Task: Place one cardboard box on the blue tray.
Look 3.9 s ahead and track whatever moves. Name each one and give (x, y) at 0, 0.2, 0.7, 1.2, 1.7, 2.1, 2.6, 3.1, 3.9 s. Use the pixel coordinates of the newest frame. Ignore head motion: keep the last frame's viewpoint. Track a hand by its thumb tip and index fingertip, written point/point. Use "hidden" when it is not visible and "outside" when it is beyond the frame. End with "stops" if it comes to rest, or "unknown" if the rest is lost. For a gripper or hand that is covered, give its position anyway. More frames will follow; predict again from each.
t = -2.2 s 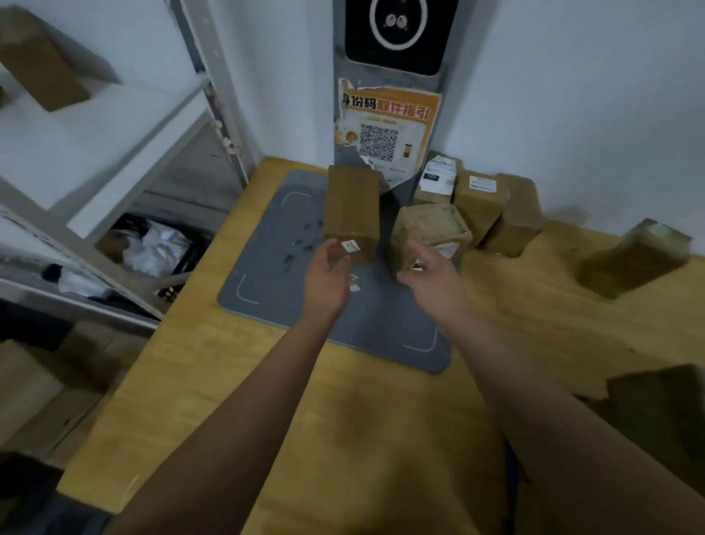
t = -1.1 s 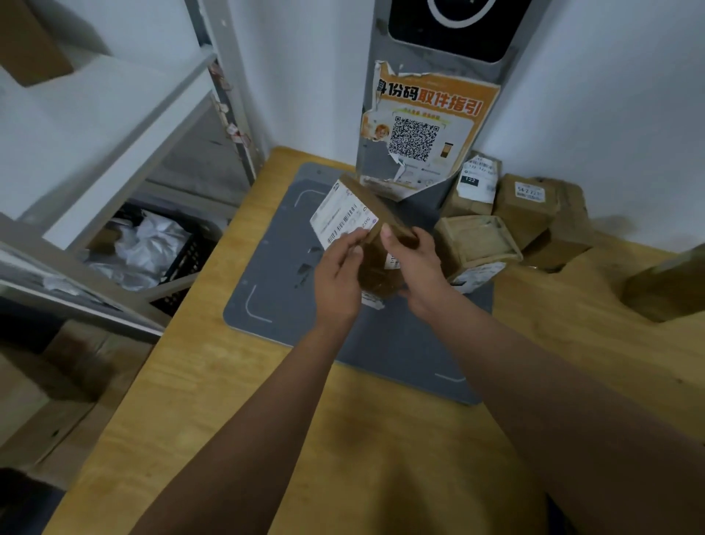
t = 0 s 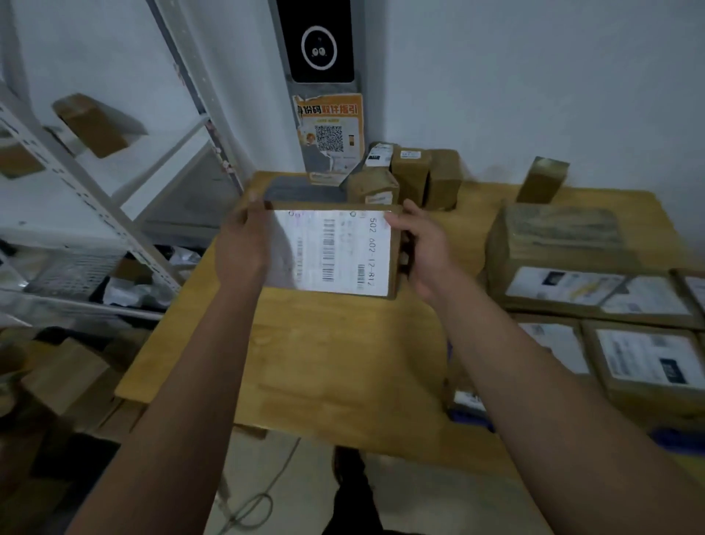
large cardboard box with long barcode label: (328, 249) (351, 292) (509, 337) (583, 338) (574, 330) (564, 323) (563, 322) (565, 322) (568, 330)
left hand: (252, 193)/(268, 220) (264, 242)/(277, 288) (425, 305)/(437, 324) (516, 310)/(513, 305) (509, 311)/(516, 309) (497, 307)/(501, 302) (506, 302)/(496, 286) (512, 301)/(499, 280) (449, 227)/(434, 211)
right hand: (380, 218)/(392, 202) (438, 233)/(403, 242) (602, 306)/(605, 273) (698, 334)/(682, 305) (674, 326)/(670, 299) (673, 324)/(661, 291) (678, 317)/(673, 288) (671, 314)/(668, 284) (620, 226)/(633, 171)

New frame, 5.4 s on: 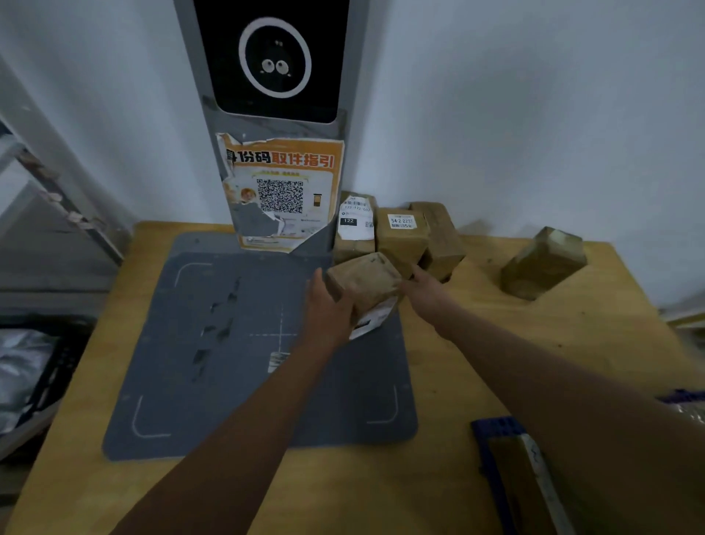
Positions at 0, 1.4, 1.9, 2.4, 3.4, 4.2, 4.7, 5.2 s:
taped cardboard box with 15H label: (367, 289) outside outside outside outside outside stops
left hand: (356, 281)/(317, 266) outside outside outside outside outside (452, 321)/(418, 285) (350, 285)/(339, 263)
right hand: (396, 280)/(393, 268) outside outside outside outside outside (551, 300)/(531, 261) (399, 290)/(391, 270)

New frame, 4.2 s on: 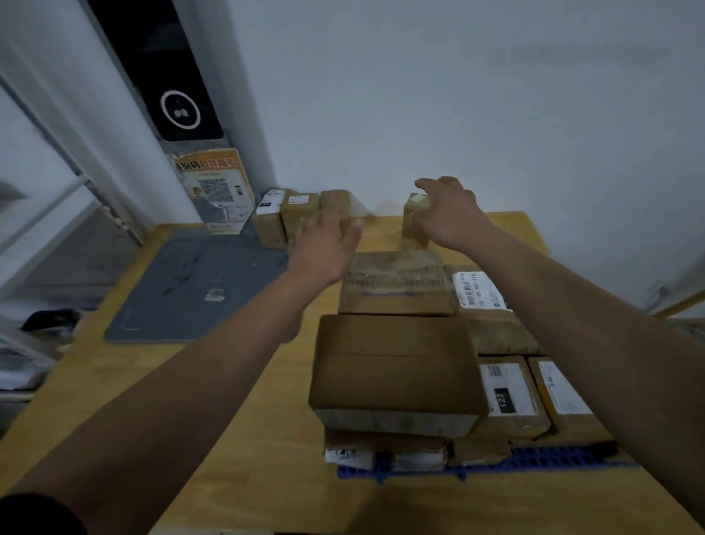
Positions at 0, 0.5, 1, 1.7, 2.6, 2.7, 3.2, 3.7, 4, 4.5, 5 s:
plain cardboard box with label on narrow side: (270, 217) (270, 217) (270, 217) (270, 217) (244, 176) (259, 161) (403, 114) (529, 185) (615, 229) (629, 360) (565, 397)
left hand: (360, 216)/(341, 210) (235, 218)/(230, 206) (233, 229)/(234, 220) (261, 233)/(252, 223) (251, 178)/(202, 158) (264, 165)/(206, 137) (389, 125)/(353, 95) (561, 235)/(486, 116) (598, 198)/(551, 154) (546, 320)/(533, 301) (471, 351)/(464, 336)
right hand: (420, 214)/(420, 182) (285, 200)/(289, 186) (259, 228)/(262, 220) (261, 242)/(266, 229) (258, 178)/(277, 184) (278, 166)/(312, 175) (445, 123)/(463, 132) (606, 187)/(595, 194) (685, 212)/(660, 213) (674, 317)/(640, 317) (601, 349)/(578, 352)

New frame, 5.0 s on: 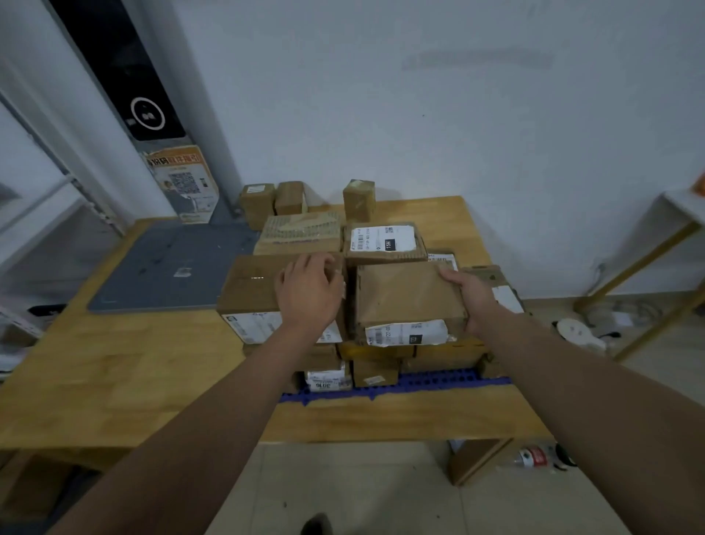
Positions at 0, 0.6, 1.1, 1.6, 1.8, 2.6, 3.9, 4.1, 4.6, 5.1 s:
plain cardboard box with label on narrow side: (408, 303) (398, 305) (399, 305) (394, 305) stops
small cardboard box marked 4-3-21: (258, 205) (258, 205) (258, 205) (258, 205) (258, 205) (258, 205) (252, 201) (260, 203) (253, 203) (257, 142)
left hand: (332, 269)/(332, 261) (332, 274)/(332, 265) (342, 280)/(332, 266) (337, 284)/(323, 260) (337, 283)/(324, 261) (296, 210)/(283, 189) (225, 202)/(226, 198) (238, 207)/(239, 202) (232, 187)/(228, 188) (237, 149)/(222, 131)
right hand: (433, 267)/(430, 277) (424, 268)/(425, 278) (432, 274)/(432, 282) (427, 271)/(426, 281) (428, 269)/(426, 278) (350, 206)/(354, 177) (248, 195)/(257, 186) (245, 197)/(252, 192) (241, 181)/(240, 181) (260, 113)/(260, 127)

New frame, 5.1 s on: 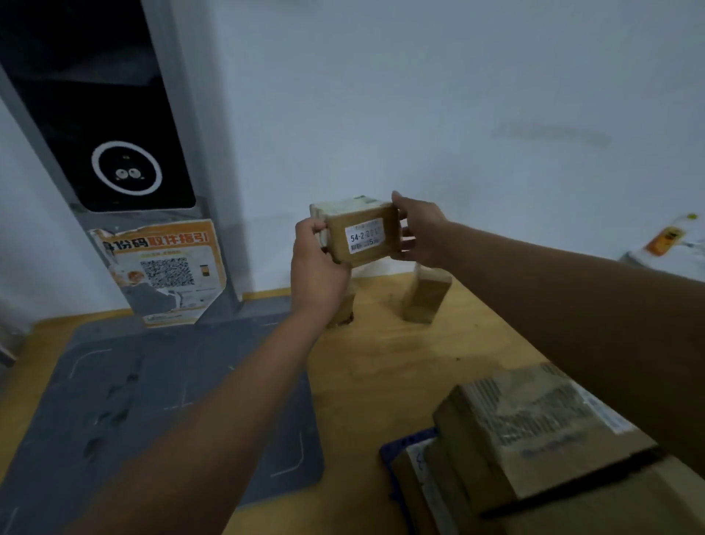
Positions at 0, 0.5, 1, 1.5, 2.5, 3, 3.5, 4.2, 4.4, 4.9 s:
small cardboard box marked 4-3-21: (356, 231) (569, 233) outside outside (704, 392) outside outside stops
left hand: (353, 253)/(327, 224) (544, 227)/(502, 198) outside/(651, 264) (677, 365)/(631, 327) (659, 385)/(604, 347) (656, 385)/(601, 343) (649, 374)/(597, 344) (564, 325)/(519, 302) (458, 314)/(421, 312) (319, 343)/(302, 323)
right hand: (393, 197)/(388, 217) (625, 231)/(592, 218) outside/(685, 296) (694, 346)/(687, 363) (667, 359)/(665, 380) (666, 361)/(656, 381) (680, 352)/(649, 361) (583, 309)/(565, 271) (510, 308)/(493, 272) (383, 317)/(378, 294)

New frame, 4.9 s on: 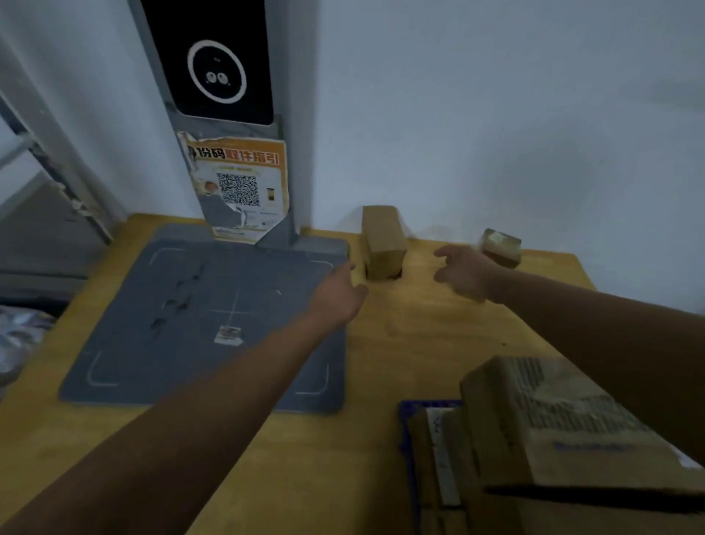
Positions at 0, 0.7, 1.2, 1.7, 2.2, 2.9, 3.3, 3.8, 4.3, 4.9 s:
worn cardboard box with pale shipping label: (383, 242) (381, 240) (379, 252) (378, 241) (496, 191) outside outside outside outside outside
left hand: (364, 283)/(351, 261) (361, 277)/(356, 257) (374, 243)/(346, 241) (363, 215)/(353, 247) (478, 201)/(468, 207) outside outside outside outside outside
right hand: (435, 275)/(435, 251) (383, 251)/(391, 237) (365, 249)/(372, 252) (367, 250)/(359, 241) (556, 206)/(591, 168) outside outside outside outside outside

